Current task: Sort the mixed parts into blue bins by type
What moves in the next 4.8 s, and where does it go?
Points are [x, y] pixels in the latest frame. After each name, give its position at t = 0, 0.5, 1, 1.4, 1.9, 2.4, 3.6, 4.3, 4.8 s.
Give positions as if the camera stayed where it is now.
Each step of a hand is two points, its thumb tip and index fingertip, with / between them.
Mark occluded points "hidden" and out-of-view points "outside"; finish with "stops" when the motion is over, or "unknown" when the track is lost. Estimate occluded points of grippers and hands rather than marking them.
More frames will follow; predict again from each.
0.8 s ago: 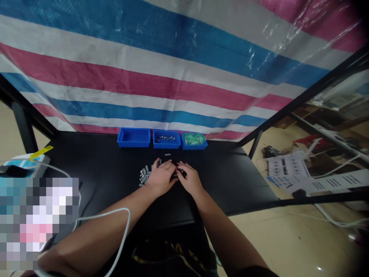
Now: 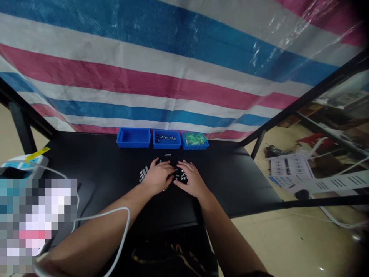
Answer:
pile of gray plastic pieces: [149, 174] [158, 183] [158, 182] [161, 179] [160, 177] [159, 177] [156, 174] stops
bunch of small metal screws: [182, 176] [177, 172] [177, 170] [184, 167] [188, 169] [184, 170] [187, 172] stops
left hand: [173, 176]/[177, 173] [169, 172]/[171, 166] [170, 173]/[175, 168] [170, 174]/[174, 166] [159, 160]/[162, 155] [147, 178]/[148, 170] [148, 193]/[154, 185] [151, 196]/[157, 189] [147, 198]/[154, 189]
right hand: [176, 181]/[176, 166] [176, 175]/[175, 161] [176, 172]/[173, 163] [183, 170]/[182, 166] [183, 178]/[188, 161] [178, 169]/[177, 162] [160, 193]/[158, 183] [164, 185]/[158, 182] [164, 183]/[160, 180]

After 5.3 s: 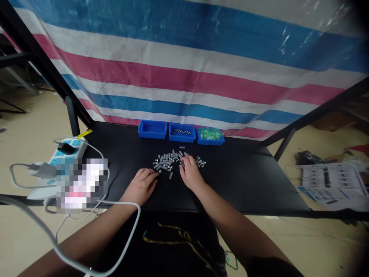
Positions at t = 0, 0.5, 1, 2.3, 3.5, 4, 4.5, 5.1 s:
pile of gray plastic pieces: [168, 162] [168, 161] [169, 159] [173, 158] [168, 160] [175, 154] stops
left hand: [155, 180]/[160, 174] [154, 174]/[161, 166] [147, 173]/[152, 166] [163, 170]/[164, 166] [158, 159]/[161, 153] [157, 166]/[160, 165] [160, 172]/[162, 169] [174, 177]/[176, 173]
right hand: [182, 165]/[178, 160] [182, 160]/[177, 153] [183, 156]/[178, 151] [171, 178]/[173, 175] [171, 149]/[170, 146] [171, 166]/[167, 161] [164, 168]/[164, 166] [179, 176]/[177, 173]

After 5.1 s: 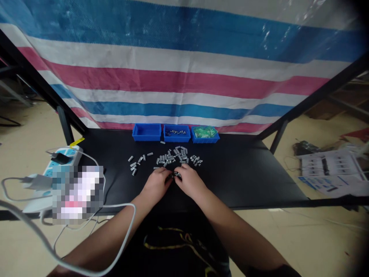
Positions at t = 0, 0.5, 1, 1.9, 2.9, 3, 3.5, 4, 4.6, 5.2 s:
pile of gray plastic pieces: [172, 157] [172, 157] [177, 156] [176, 153] [174, 154] [174, 154] [179, 153] [177, 153] [179, 156] [180, 154]
left hand: [171, 178]/[173, 174] [196, 172]/[197, 170] [168, 165]/[169, 157] [162, 162]/[168, 156] [166, 158]/[168, 157] [166, 158]/[167, 156] [168, 159]/[169, 158] [179, 172]/[181, 172] [185, 153]/[186, 149] [171, 149]/[173, 148]
right hand: [176, 176]/[174, 174] [201, 171]/[198, 168] [190, 174]/[186, 170] [171, 168]/[169, 168] [173, 163]/[173, 154] [172, 162]/[173, 155] [175, 168]/[176, 168] [192, 174]/[190, 174] [203, 169]/[205, 163] [194, 170]/[201, 158]

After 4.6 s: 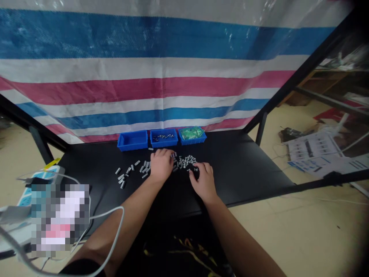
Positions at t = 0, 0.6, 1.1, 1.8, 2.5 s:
pile of gray plastic pieces: [167, 162] [169, 159] [159, 162] stops
left hand: [173, 158]/[174, 153] [159, 156]/[161, 154] [179, 163]/[186, 160] [127, 175]/[130, 173] [174, 171]/[174, 171]
right hand: [192, 171]/[193, 165] [183, 173]/[189, 160] [183, 174]/[190, 159] [182, 173]/[190, 159] [191, 167]/[192, 158]

